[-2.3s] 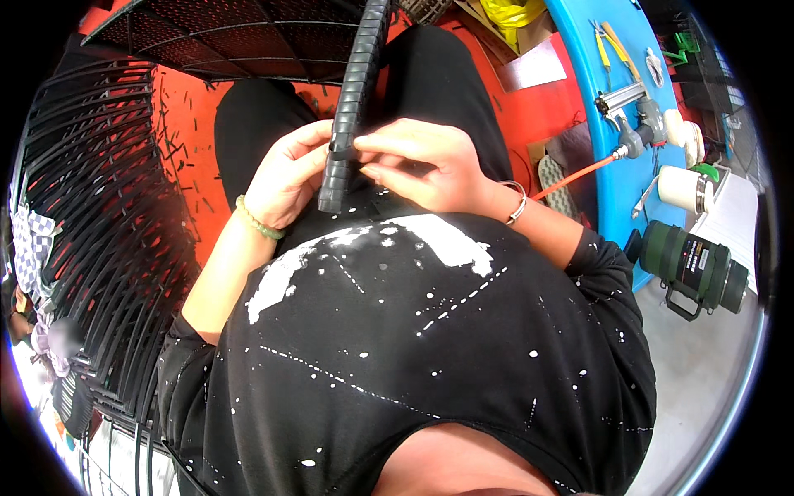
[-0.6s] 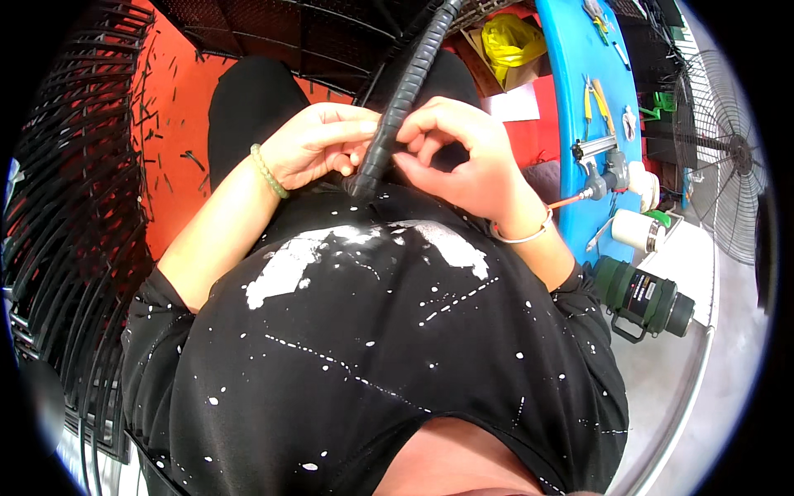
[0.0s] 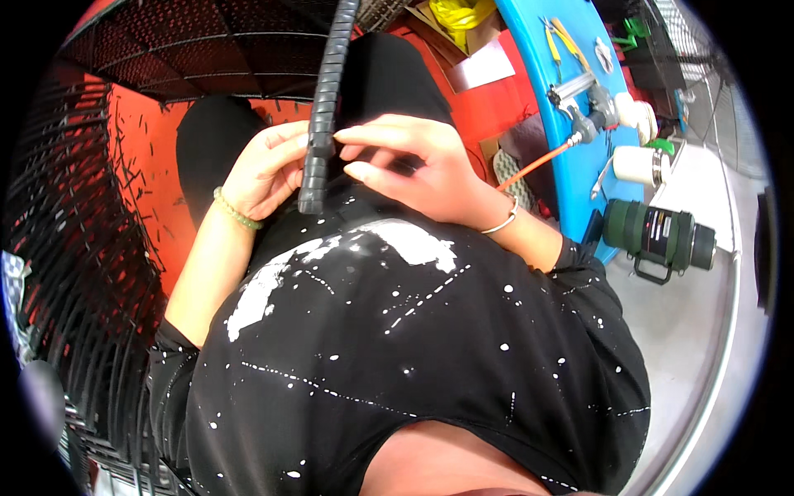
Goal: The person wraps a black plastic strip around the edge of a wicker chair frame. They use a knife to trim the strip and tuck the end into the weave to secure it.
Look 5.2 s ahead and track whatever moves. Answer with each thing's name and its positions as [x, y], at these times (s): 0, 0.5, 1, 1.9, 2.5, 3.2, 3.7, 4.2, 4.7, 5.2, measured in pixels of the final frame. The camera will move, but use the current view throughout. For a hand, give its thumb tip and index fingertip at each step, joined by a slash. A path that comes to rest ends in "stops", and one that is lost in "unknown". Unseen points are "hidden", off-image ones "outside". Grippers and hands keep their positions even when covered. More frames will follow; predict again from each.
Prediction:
black wicker chair frame: [320, 68] [319, 66] [319, 70] [313, 73] [308, 77] [304, 73] [295, 79] [287, 80] [295, 83] [296, 73]
left hand: [305, 134]/[332, 129] [298, 134]/[316, 138] [303, 143]/[317, 144] [321, 135]/[341, 152] [324, 133]/[332, 156] [324, 120]/[332, 149] [327, 128]/[333, 155] [331, 128]/[339, 153] [326, 133]/[330, 160] [317, 138]/[325, 155]
right hand: [355, 174]/[343, 140] [350, 173]/[340, 149] [324, 154]/[327, 133] [338, 130]/[348, 125] [356, 156]/[354, 145] [355, 213]/[335, 132] [349, 188]/[322, 160] [355, 154]/[309, 151] [348, 122]/[326, 91] [313, 122]/[316, 102]

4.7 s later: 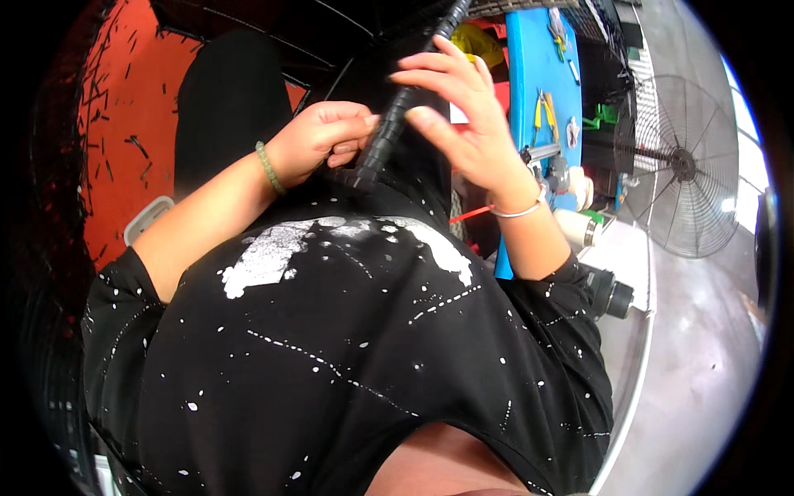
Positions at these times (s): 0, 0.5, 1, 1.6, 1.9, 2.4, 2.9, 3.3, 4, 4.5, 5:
black wicker chair frame: [372, 62] [381, 55] [402, 55] [386, 36] [404, 27] [410, 43] [391, 42] [399, 66] [427, 77] [471, 91] [455, 63]
left hand: [375, 119]/[367, 145] [358, 119]/[358, 138] [354, 122]/[359, 139] [339, 102]/[350, 122] [349, 39]/[347, 35] [409, 31]/[413, 25] [375, 47]/[384, 30] [391, 96]/[391, 58] [400, 111]/[399, 82] [460, 127]/[451, 104] [418, 102]/[410, 62]
right hand: [409, 119]/[405, 85] [379, 104]/[391, 90] [379, 119]/[390, 133] [363, 113]/[374, 128] [365, 124]/[365, 127] [364, 163]/[351, 129] [343, 206]/[320, 148] [343, 229]/[307, 181] [477, 56]/[466, 40] [486, 69]/[484, 57] [462, 54]/[465, 42]

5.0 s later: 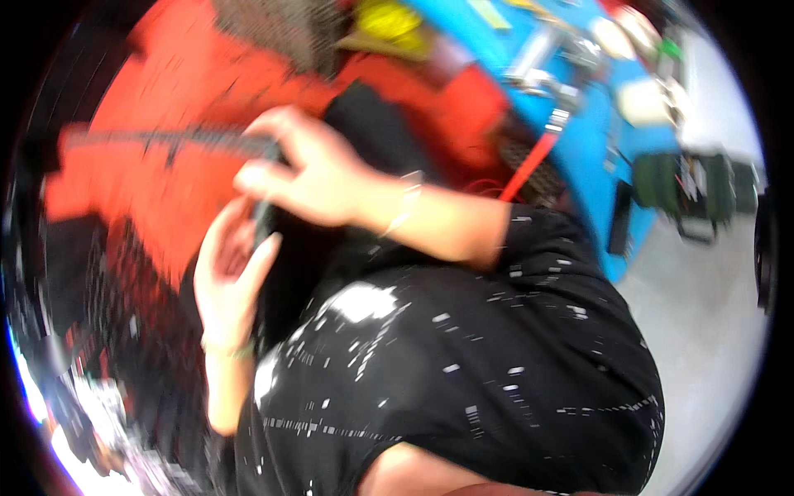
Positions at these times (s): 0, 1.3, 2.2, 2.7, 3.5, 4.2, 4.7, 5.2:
black wicker chair frame: [267, 167] [252, 164] [234, 166] [243, 171] [247, 172] [246, 164] stops
flat metal knife: [612, 143] [612, 143] [634, 119] [359, 165] [336, 204] [343, 181] [339, 211] [313, 240]
left hand: [271, 243]/[251, 206] [290, 220]/[270, 224] [293, 217]/[277, 213] [289, 218]/[273, 223] [288, 213]/[278, 208] [289, 210]/[277, 205] [287, 209]/[275, 208] [251, 218]/[254, 215]
right hand: [246, 181]/[255, 137] [598, 110]/[610, 115] [644, 115]/[649, 110] [374, 186]/[345, 140] [313, 239]/[288, 196] [324, 208]/[288, 188] [305, 231]/[277, 193] [294, 239]/[289, 210]

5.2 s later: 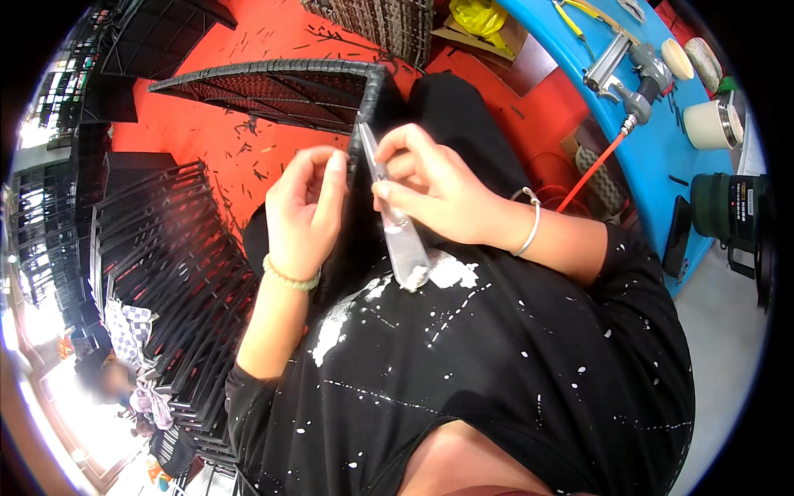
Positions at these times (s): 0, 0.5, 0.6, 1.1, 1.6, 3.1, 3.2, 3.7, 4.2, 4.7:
black wicker chair frame: [354, 105] [359, 102] [359, 102] [357, 139] [356, 142] [355, 134] [352, 123] [302, 114] [307, 112] [256, 129]
flat metal knife: [392, 208] [368, 217] [361, 213] [363, 187] [333, 183] [229, 185] [255, 177] [348, 162] [342, 147] [368, 112]
left hand: [343, 162]/[345, 162] [352, 189]/[372, 196] [347, 186]/[372, 196] [346, 189]/[377, 205] [321, 193]/[341, 222] [234, 192]/[241, 199] [281, 177]/[286, 185] [368, 176]/[353, 182] [330, 175]/[338, 174] [367, 160]/[356, 136]
right hand: [383, 190]/[382, 162] [370, 195]/[366, 169] [379, 165]/[378, 147] [330, 69]/[323, 70] [330, 75]/[322, 73] [350, 67]/[337, 68] [351, 69]/[337, 70] [364, 63]/[347, 66] [362, 64]/[344, 65] [397, 172]/[370, 135]

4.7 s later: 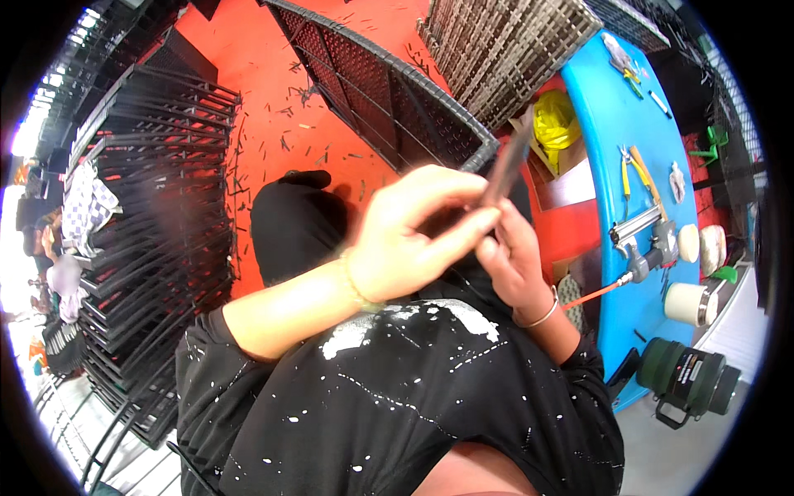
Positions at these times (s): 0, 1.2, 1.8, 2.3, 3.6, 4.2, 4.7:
black wicker chair frame: [403, 124] [345, 150] [348, 165] stops
flat metal knife: [500, 184] [519, 187] [514, 62] [393, 29] [409, 20] [390, 33] [384, 34]
left hand: [477, 217]/[483, 195] [445, 276]/[450, 198] [445, 278]/[456, 212] [441, 273]/[453, 217] [435, 271]/[451, 223] stops
right hand: [477, 235]/[474, 194] [535, 221]/[523, 185] [517, 89]/[516, 92] [394, 50]/[405, 42] [424, 14]/[404, 12] [399, 22]/[388, 23] [392, 23]/[382, 24]

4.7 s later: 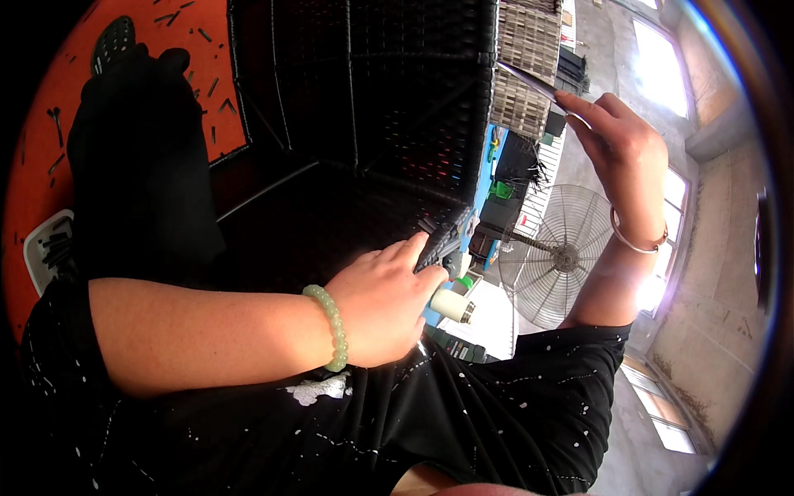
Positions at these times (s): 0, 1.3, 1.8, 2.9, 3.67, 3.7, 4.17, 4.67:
flat metal knife: [550, 94] [545, 85] [547, 86] [536, 85] [543, 86] [543, 84] [539, 84] [540, 78]
right hand: [572, 118]/[565, 100] [572, 113]/[564, 96] [576, 114]/[567, 93] [557, 114]/[547, 94] [569, 111]/[558, 94] [569, 111]/[557, 93] [567, 107]/[555, 87] [577, 101]/[559, 87]

